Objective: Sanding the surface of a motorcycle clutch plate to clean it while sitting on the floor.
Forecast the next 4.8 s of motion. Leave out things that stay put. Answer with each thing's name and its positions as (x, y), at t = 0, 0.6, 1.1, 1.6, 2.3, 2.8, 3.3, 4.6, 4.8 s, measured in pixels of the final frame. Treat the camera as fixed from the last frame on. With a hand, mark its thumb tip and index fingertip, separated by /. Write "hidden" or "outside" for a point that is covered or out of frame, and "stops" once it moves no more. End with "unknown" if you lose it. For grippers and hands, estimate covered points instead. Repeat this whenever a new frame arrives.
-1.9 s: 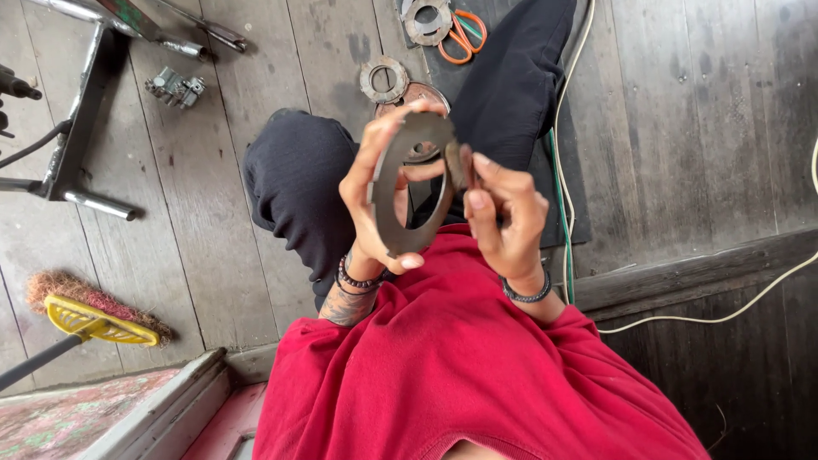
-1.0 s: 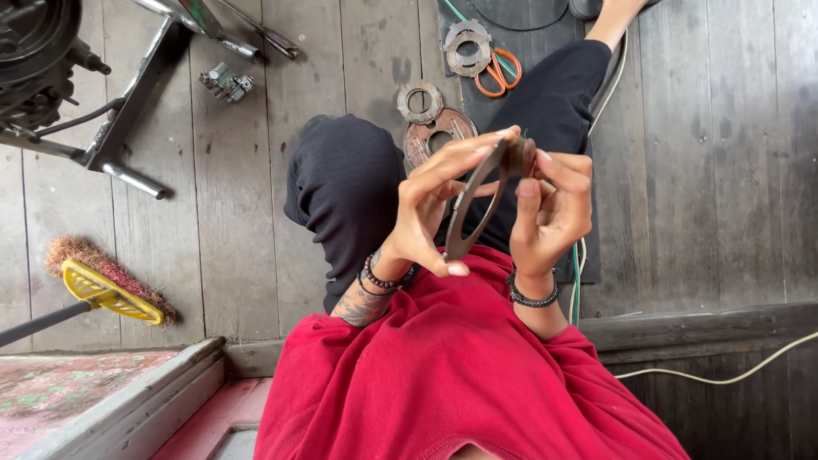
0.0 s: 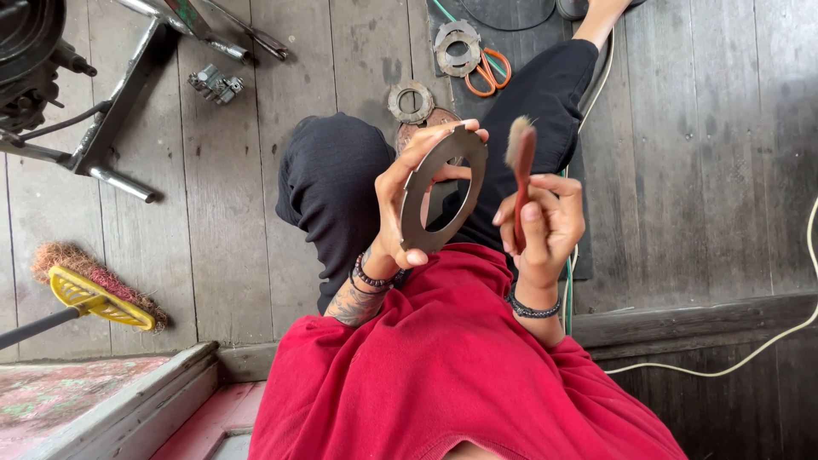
dark steel clutch plate ring: (444, 189) (457, 201) (442, 193) (446, 197) (488, 207) (468, 194) (470, 204) (474, 191) (472, 194)
small red-handled brush: (521, 179) (523, 179) (508, 184) (530, 198) (537, 184) (498, 199) (498, 200) (511, 191) (483, 241)
left hand: (422, 277)/(452, 131) (424, 278)/(479, 147) (408, 267)/(462, 143) (399, 280)/(466, 142) (456, 281)/(515, 152) (440, 283)/(489, 145) (455, 279)/(488, 154) (454, 270)/(494, 146) (446, 276)/(489, 151)
right hand: (533, 209)/(532, 183) (527, 209)/(518, 190) (517, 210)/(507, 196) (538, 214)/(531, 192) (539, 212)/(532, 197) (513, 223)/(509, 199) (513, 226)/(521, 208) (512, 215)/(513, 206) (503, 234)/(496, 226)

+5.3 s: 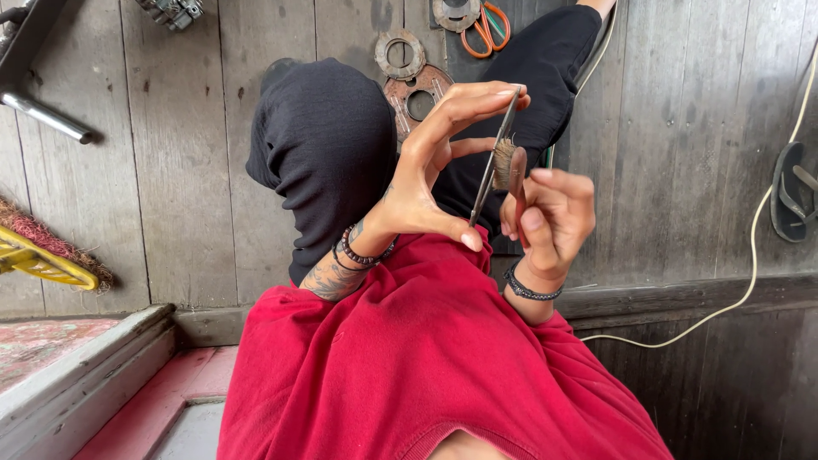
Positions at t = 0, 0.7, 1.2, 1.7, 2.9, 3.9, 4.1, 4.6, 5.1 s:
dark steel clutch plate ring: (495, 157) (471, 138) (485, 145) (482, 144) (479, 164) (444, 136) (445, 144) (456, 160) (453, 134)
small red-handled brush: (516, 187) (484, 200) (496, 190) (493, 187) (476, 203) (480, 212) (480, 213) (515, 185) (500, 146)
left hand: (483, 254)/(509, 98) (473, 230)/(476, 76) (482, 244)/(491, 86) (477, 242)/(489, 82) (440, 223)/(508, 105) (414, 237)/(442, 56) (419, 255)/(440, 74) (419, 230)/(443, 89) (407, 160)/(452, 85)
right hand: (529, 211)/(537, 182) (502, 227)/(499, 210) (511, 222)/(513, 208) (502, 221)/(503, 210) (494, 221)/(491, 215) (496, 233)/(493, 226) (497, 234)/(495, 228) (523, 214)/(527, 187) (496, 179)/(488, 170)

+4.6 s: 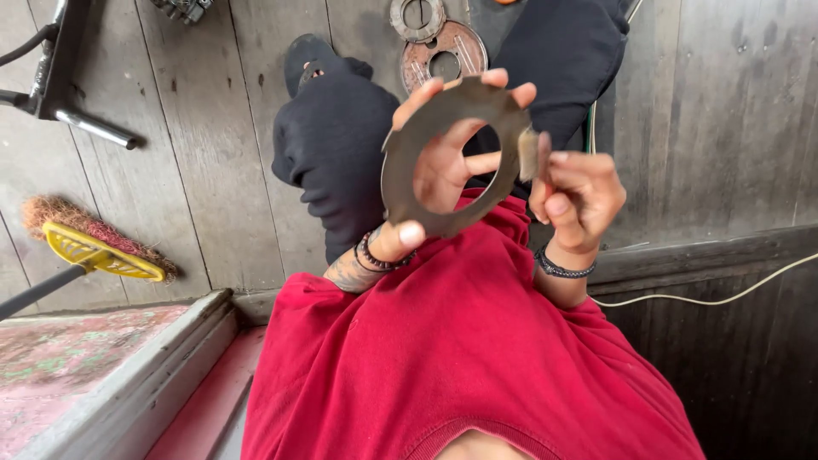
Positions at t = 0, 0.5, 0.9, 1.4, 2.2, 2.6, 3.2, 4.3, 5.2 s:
dark steel clutch plate ring: (456, 158) (450, 129) (462, 127) (478, 136) (481, 143) (487, 143) (491, 150) (488, 152) (491, 143)
small red-handled brush: (542, 166) (522, 123) (564, 136) (520, 134) (510, 141) (528, 129) (520, 134) (535, 111) (465, 173)
left hand: (422, 237)/(434, 79) (400, 164)/(445, 72) (395, 152)/(450, 64) (411, 165)/(484, 80) (404, 172)/(499, 90) (410, 182)/(508, 90) (416, 207)/(516, 99) (451, 223)/(520, 101) (444, 219)/(513, 91)
right hand: (551, 199)/(557, 166) (517, 162)/(509, 151) (553, 168)/(542, 158) (521, 156)/(515, 167) (523, 157)/(517, 167) (526, 148)/(521, 160) (523, 154)/(508, 165) (530, 147)/(497, 164) (482, 182)/(467, 197)

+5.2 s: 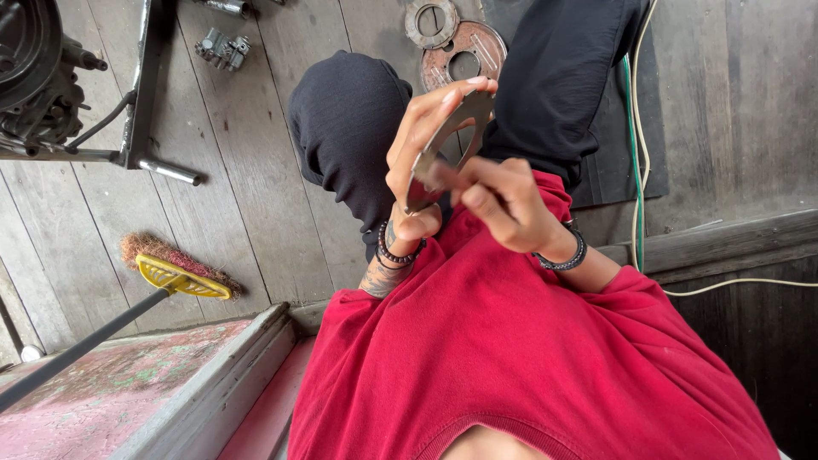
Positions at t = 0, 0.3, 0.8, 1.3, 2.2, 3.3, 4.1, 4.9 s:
dark steel clutch plate ring: (450, 151) (448, 157) (452, 161) (446, 152) (437, 145) (414, 130) (404, 124) (411, 126)
small red-handled brush: (454, 179) (443, 200) (471, 180) (467, 163) (489, 116) (459, 182) (450, 163) (487, 128)
left hand: (419, 227)/(462, 99) (410, 263)/(463, 95) (406, 261)/(476, 102) (386, 229)/(467, 82) (387, 203)/(435, 83) (343, 187)/(393, 64) (331, 192)/(368, 61) (339, 189)/(381, 70)
right hand: (469, 185)/(463, 200) (467, 196)/(465, 206) (476, 187)/(469, 202) (473, 182)/(462, 186) (496, 133)/(489, 146) (483, 185)/(485, 191) (477, 180)/(478, 187) (500, 144)/(489, 157)

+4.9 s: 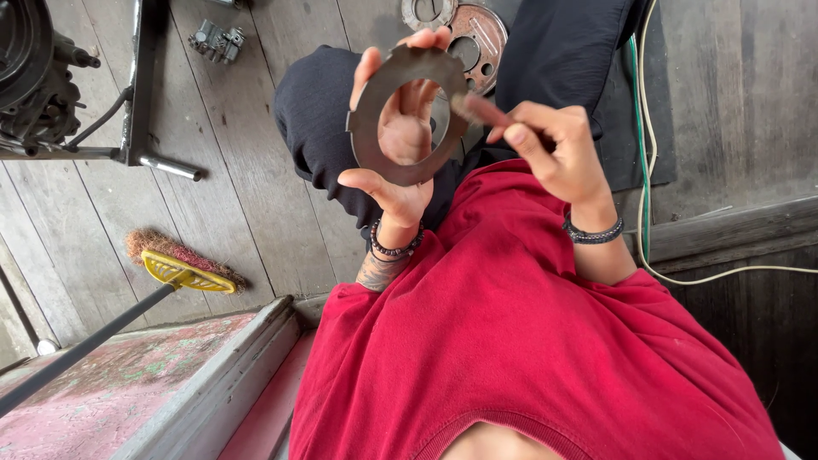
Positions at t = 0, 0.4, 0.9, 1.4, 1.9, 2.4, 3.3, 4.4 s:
dark steel clutch plate ring: (408, 115) (421, 117) (422, 117) (425, 119) (427, 118) (440, 117) (446, 119) (447, 116)
small red-handled brush: (488, 114) (477, 113) (477, 107) (490, 97) (497, 92) (510, 77) (490, 96) (491, 95)
left hand: (334, 182)/(374, 55) (355, 181)/(406, 57) (358, 181)/(401, 62) (357, 182)/(408, 63) (357, 179)/(408, 60) (371, 177)/(420, 65) (379, 181)/(430, 67) (381, 174)/(430, 64)
right hand: (502, 131)/(491, 145) (494, 130)/(481, 145) (495, 120)/(483, 139) (507, 114)/(493, 134) (508, 111)/(496, 132) (514, 103)/(501, 124) (507, 108)/(503, 126) (501, 115)/(498, 132)

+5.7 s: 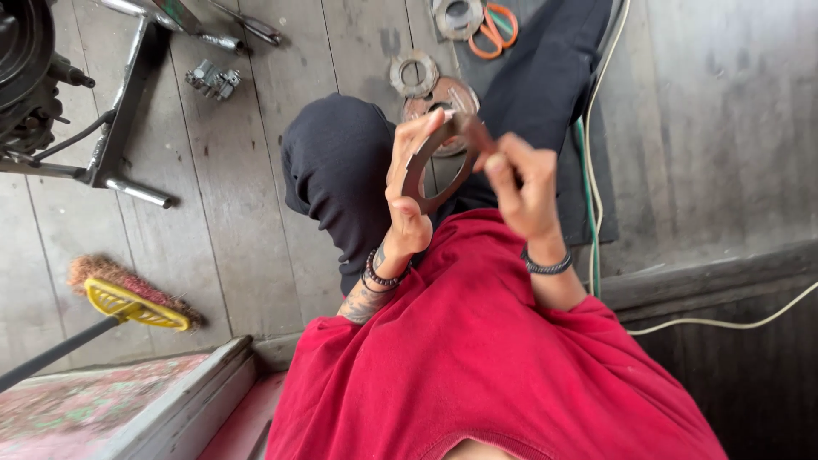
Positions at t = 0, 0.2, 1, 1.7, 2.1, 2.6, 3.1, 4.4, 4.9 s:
dark steel clutch plate ring: (440, 165) (437, 167) (424, 188) (424, 185) (425, 183) (446, 185) (446, 185) (443, 180) (431, 187)
small red-handled brush: (479, 135) (483, 133) (454, 174) (457, 165) (447, 170) (455, 167) (462, 160) (451, 178) (443, 206)
left hand: (393, 210)/(441, 117) (425, 195)/(444, 116) (408, 234)/(384, 118) (384, 259)/(438, 131) (421, 236)/(434, 122) (453, 243)/(443, 130) (453, 246)/(445, 135) (435, 239)/(441, 127) (394, 233)/(406, 112)
right hand: (486, 162)/(475, 175) (491, 161)/(478, 175) (463, 187)/(452, 185) (473, 191)/(466, 148) (461, 192)/(452, 146) (463, 197)/(462, 145) (478, 191)/(468, 144) (468, 206)/(454, 163) (465, 219)/(440, 185)

